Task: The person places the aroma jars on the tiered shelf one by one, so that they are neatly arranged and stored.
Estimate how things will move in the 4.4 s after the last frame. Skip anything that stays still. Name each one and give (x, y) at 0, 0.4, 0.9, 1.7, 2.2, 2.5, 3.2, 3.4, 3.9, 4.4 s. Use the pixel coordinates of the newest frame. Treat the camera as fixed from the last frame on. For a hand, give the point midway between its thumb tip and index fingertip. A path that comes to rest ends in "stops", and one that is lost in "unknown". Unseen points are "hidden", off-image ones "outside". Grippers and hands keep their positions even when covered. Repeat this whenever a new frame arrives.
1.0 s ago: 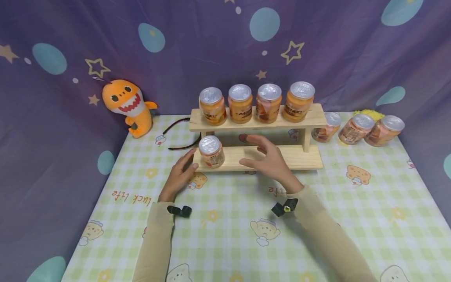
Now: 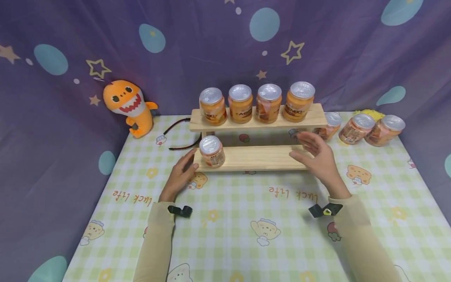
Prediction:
right hand: (290, 143) (316, 143) (348, 142) (386, 137) (395, 129) (392, 125) (384, 121) (383, 122) (384, 122) (391, 123)

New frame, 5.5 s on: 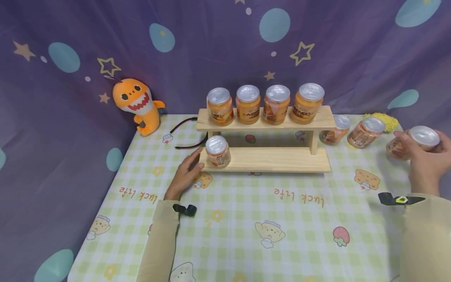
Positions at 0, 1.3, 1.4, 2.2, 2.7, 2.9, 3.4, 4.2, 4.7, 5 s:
orange aroma jar with silver lid: (414, 143) (401, 141) (399, 141) (377, 138) (354, 139) (341, 139) (317, 141) (288, 144) (272, 146) (265, 146)
right hand: (410, 133) (397, 134) (395, 133) (372, 130) (348, 131) (336, 131) (311, 134) (279, 137) (264, 140) (256, 141)

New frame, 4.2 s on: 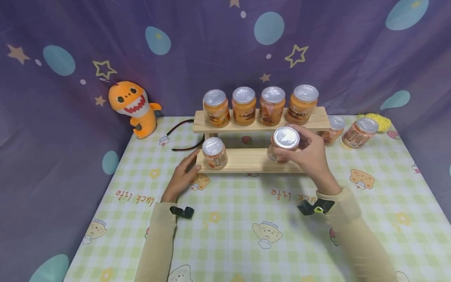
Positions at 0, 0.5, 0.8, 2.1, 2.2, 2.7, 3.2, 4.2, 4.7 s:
orange aroma jar with silver lid: (283, 145) (268, 147) (262, 147) (241, 152) stops
right hand: (275, 138) (260, 141) (252, 142) (233, 146) (232, 146) (234, 147) (242, 145) (286, 137) (312, 133)

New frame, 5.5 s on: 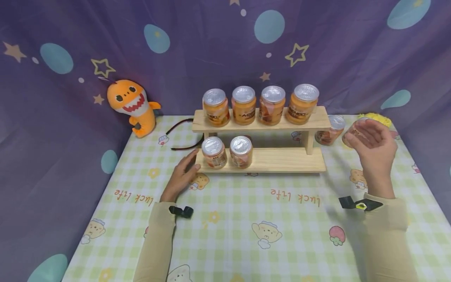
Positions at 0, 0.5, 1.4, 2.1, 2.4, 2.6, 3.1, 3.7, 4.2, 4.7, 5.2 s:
orange aroma jar with silver lid: (354, 133) (354, 133) (354, 133) (354, 133) (361, 133) (361, 133) (361, 133) (366, 135) (372, 136) (373, 135) (370, 134)
right hand: (350, 128) (370, 127) (382, 126) (367, 124) (361, 123) (359, 123) (357, 123) (361, 126) stops

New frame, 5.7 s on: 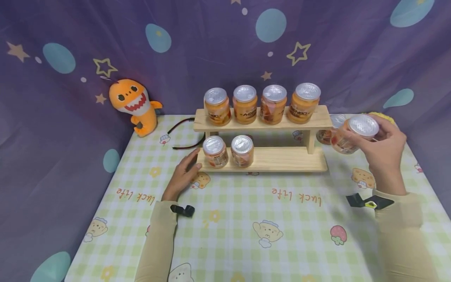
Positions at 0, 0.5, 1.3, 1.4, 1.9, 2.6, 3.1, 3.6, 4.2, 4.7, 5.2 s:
orange aroma jar with silver lid: (355, 133) (328, 139) (296, 146) (291, 147) (279, 150) (272, 152) stops
right hand: (348, 125) (321, 130) (287, 139) (284, 140) (270, 144) (263, 147) (263, 148) (273, 145) (302, 136) (325, 129) (345, 122)

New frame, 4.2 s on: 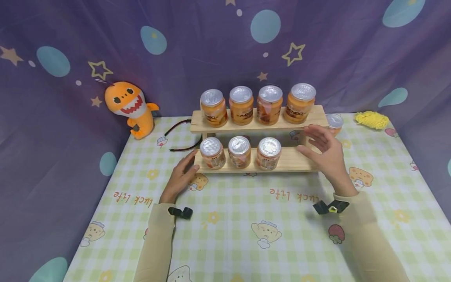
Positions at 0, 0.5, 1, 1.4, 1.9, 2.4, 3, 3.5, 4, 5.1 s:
orange aroma jar with silver lid: (333, 124) (333, 124) (333, 124) (333, 124) (333, 124) (328, 128) (328, 129) (329, 128) (332, 129) (347, 133)
right hand: (298, 136) (321, 129) (340, 122) (340, 119) (333, 118) (326, 117) (325, 119) (325, 120) (328, 120) (342, 122)

